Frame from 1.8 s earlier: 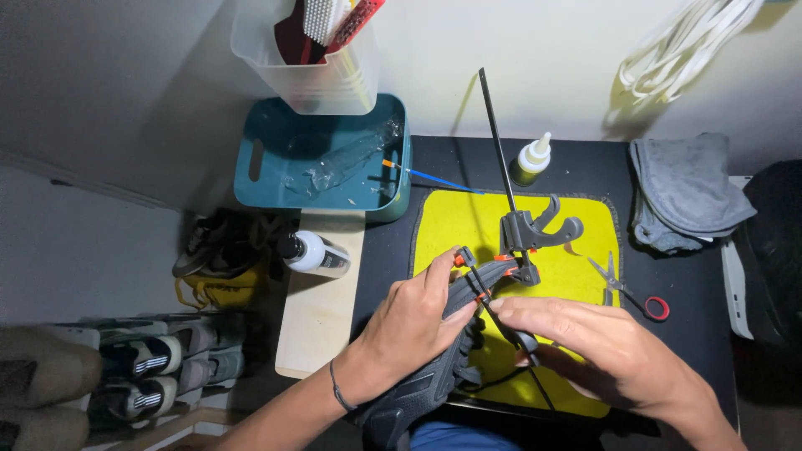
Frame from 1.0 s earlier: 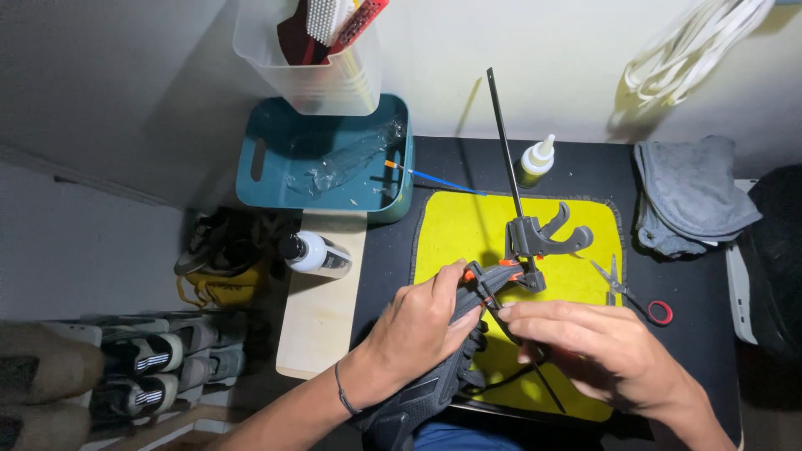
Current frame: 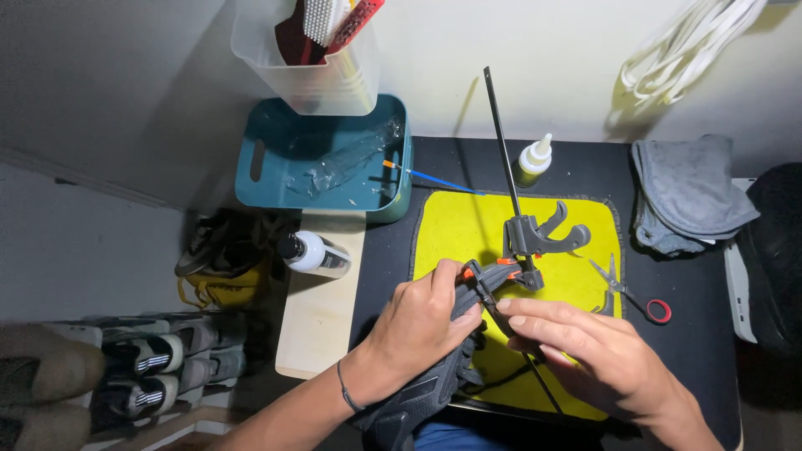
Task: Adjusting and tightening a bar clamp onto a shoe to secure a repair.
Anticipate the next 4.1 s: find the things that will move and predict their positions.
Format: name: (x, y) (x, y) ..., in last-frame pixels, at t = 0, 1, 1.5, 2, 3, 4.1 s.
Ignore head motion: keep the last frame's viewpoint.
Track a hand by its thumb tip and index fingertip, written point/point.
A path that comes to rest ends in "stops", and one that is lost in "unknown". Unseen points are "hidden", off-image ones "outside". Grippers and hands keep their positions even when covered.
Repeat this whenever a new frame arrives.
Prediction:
right hand: (542, 345)/(513, 323) (537, 346)/(516, 315) (531, 352)/(520, 316) (548, 341)/(517, 313) (513, 325)/(515, 290) (550, 342)/(538, 316)

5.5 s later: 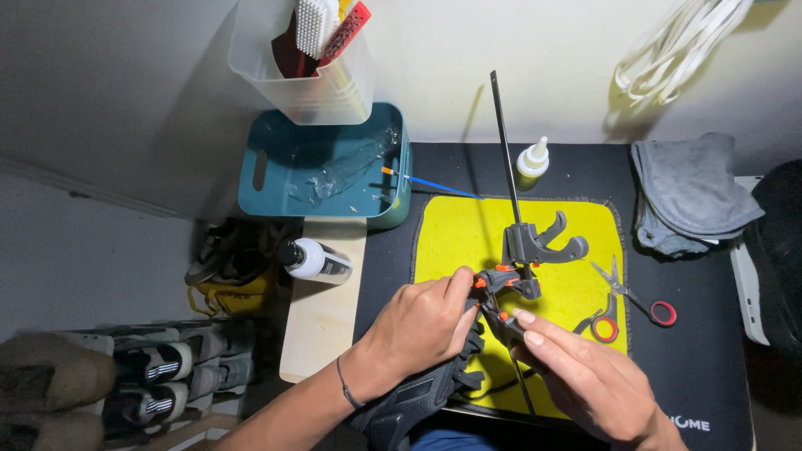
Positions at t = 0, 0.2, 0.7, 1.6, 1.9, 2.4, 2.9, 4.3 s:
right hand: (544, 369)/(533, 336) (533, 367)/(528, 336) (542, 366)/(524, 338) (532, 362)/(528, 334) (536, 356)/(532, 335) (523, 359)/(531, 335) (514, 360)/(530, 334) (530, 353)/(534, 339)

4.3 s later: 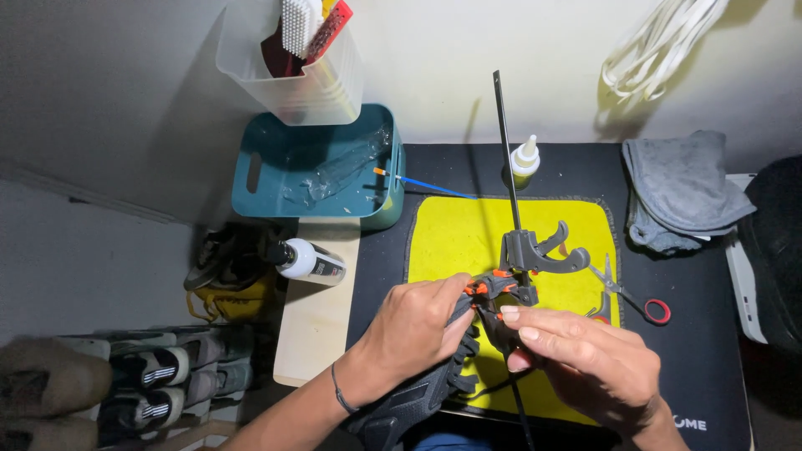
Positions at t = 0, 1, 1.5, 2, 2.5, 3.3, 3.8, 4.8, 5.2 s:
black sneaker: (420, 388) (419, 390) (421, 388) (421, 391) (429, 383) (443, 384) (451, 386) (424, 385) (417, 383)
gray and orange bar clamp: (499, 332) (503, 333) (503, 334) (507, 333) (509, 335) (519, 360) (520, 367) (527, 348) (525, 347)
gray and orange bar clamp: (520, 248) (518, 245) (523, 248) (519, 246) (518, 247) (538, 273) (541, 279) (541, 266) (539, 266)
left hand: (468, 311)/(464, 288) (470, 308)/(467, 283) (472, 311)/(467, 286) (473, 309)/(467, 285) (470, 306)/(463, 283) (482, 322)/(470, 303) (489, 324)/(472, 309) (465, 327)/(465, 294) (468, 329)/(471, 291)
right hand: (519, 349)/(522, 335) (506, 367)/(517, 323) (512, 358)/(520, 330) (505, 360)/(545, 296) (538, 347)/(527, 340) (540, 310)/(527, 283) (550, 319)/(545, 289) (517, 327)/(519, 302) (519, 332)/(517, 306)

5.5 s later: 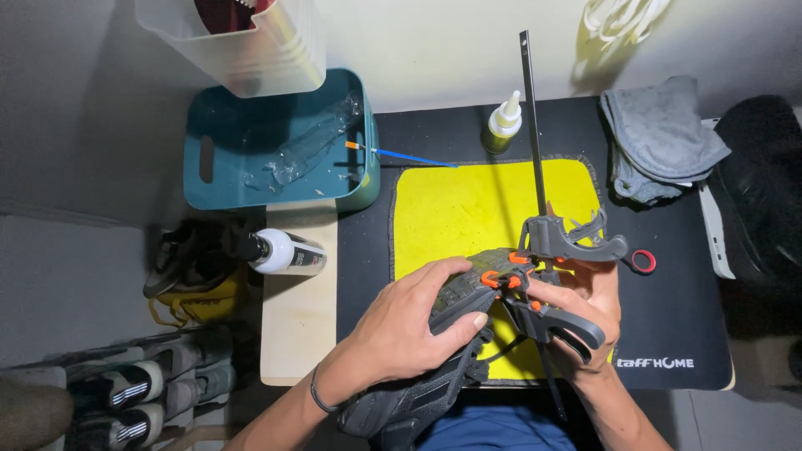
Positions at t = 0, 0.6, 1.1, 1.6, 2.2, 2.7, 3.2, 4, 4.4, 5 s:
black sneaker: (429, 373) (431, 380) (446, 387) (448, 380) (445, 362) (445, 379) (443, 376) (450, 358) (446, 358) (416, 368)
gray and orange bar clamp: (536, 321) (539, 323) (537, 318) (527, 315) (475, 323) (455, 323) (471, 343) (502, 343) (498, 323) (503, 305)
gray and orange bar clamp: (545, 236) (548, 237) (546, 233) (530, 224) (519, 223) (514, 225) (510, 241) (509, 248) (505, 231) (506, 222)
left hand: (480, 316)/(469, 268) (486, 327)/(471, 270) (486, 317)/(499, 289) (475, 314)/(456, 253) (462, 305)/(453, 294) (467, 311)/(481, 298) (454, 325)/(468, 284) (446, 325)/(454, 272) (448, 307)/(450, 260) (452, 309)/(441, 259)
right hand: (535, 299)/(524, 278) (532, 305)/(533, 277) (537, 304)/(524, 279) (515, 282)/(560, 275) (534, 287)/(544, 265) (520, 306)/(550, 284) (533, 296)/(540, 288) (523, 278)/(529, 260) (510, 271)/(512, 251) (515, 267)/(504, 241)

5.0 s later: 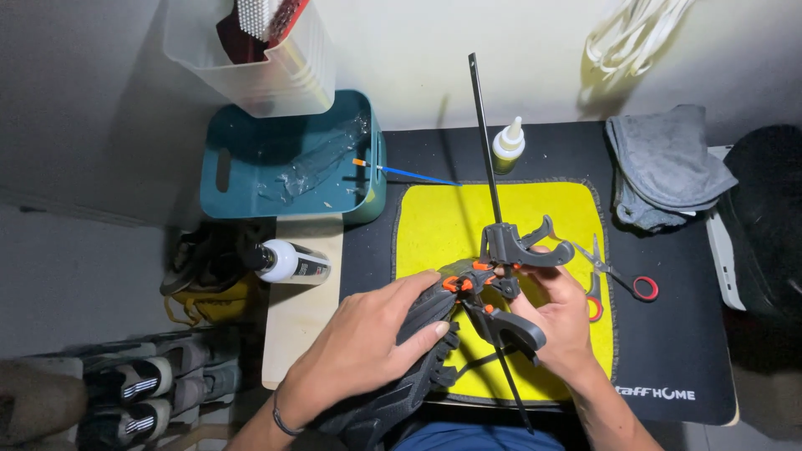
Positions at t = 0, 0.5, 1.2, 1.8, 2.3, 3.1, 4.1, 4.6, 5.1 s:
black sneaker: (407, 382) (390, 361) (390, 367) (434, 370) (445, 363) (460, 373) (439, 406) (452, 405) (451, 405)
gray and orange bar clamp: (496, 324) (496, 326) (493, 321) (522, 312) (522, 304) (503, 341) (487, 362) (509, 363) (509, 366)
gray and orange bar clamp: (503, 243) (504, 244) (499, 239) (501, 230) (502, 224) (500, 246) (490, 267) (523, 271) (523, 272)
left hand: (444, 326)/(437, 277) (402, 293)/(401, 298) (426, 319)/(436, 273) (463, 322)/(465, 257) (471, 324)/(479, 251) (474, 320)/(484, 270) (450, 340)/(472, 297) (468, 332)/(489, 293) (481, 329)/(492, 298)
right hand: (511, 287)/(501, 261) (498, 282)/(506, 262) (502, 285)/(511, 269) (507, 277)/(511, 249) (518, 261)/(502, 241) (530, 287)/(526, 265) (539, 301)/(528, 250) (535, 303)/(544, 252) (537, 308)/(549, 281)

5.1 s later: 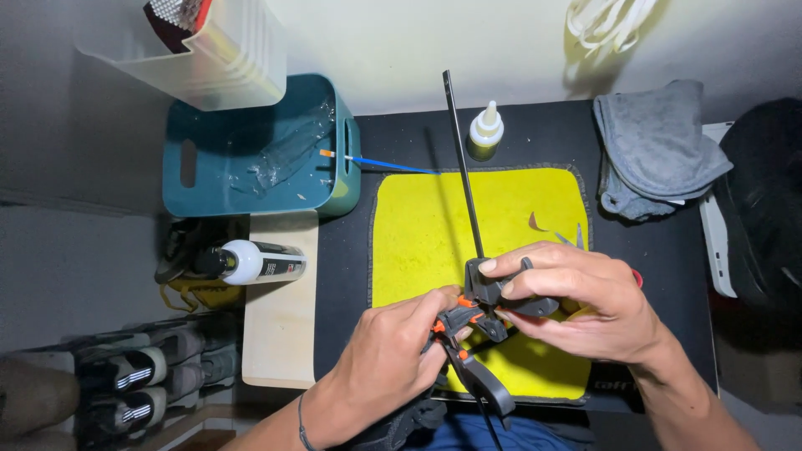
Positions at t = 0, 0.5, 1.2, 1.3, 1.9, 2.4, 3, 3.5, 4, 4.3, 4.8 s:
black sneaker: (411, 413) (415, 409) (418, 407) (418, 407) (419, 404) (421, 405) (428, 400) stops
left hand: (446, 332)/(457, 300) (434, 331)/(457, 295) (440, 329)/(462, 295) (439, 327)/(459, 297) (441, 327)/(464, 292) (436, 331)/(464, 286) (441, 322)/(462, 293) (438, 329)/(467, 293) (437, 330)/(468, 289) (441, 328)/(472, 280) (436, 330)/(472, 287)
right hand: (498, 315)/(508, 289) (504, 313)/(510, 291) (520, 314)/(536, 231) (520, 310)/(524, 243) (511, 321)/(516, 259) (517, 313)/(531, 247) (477, 329)/(496, 296) (476, 324)/(500, 294) (476, 323)/(501, 300) (475, 322)/(498, 294) (478, 320)/(499, 293)

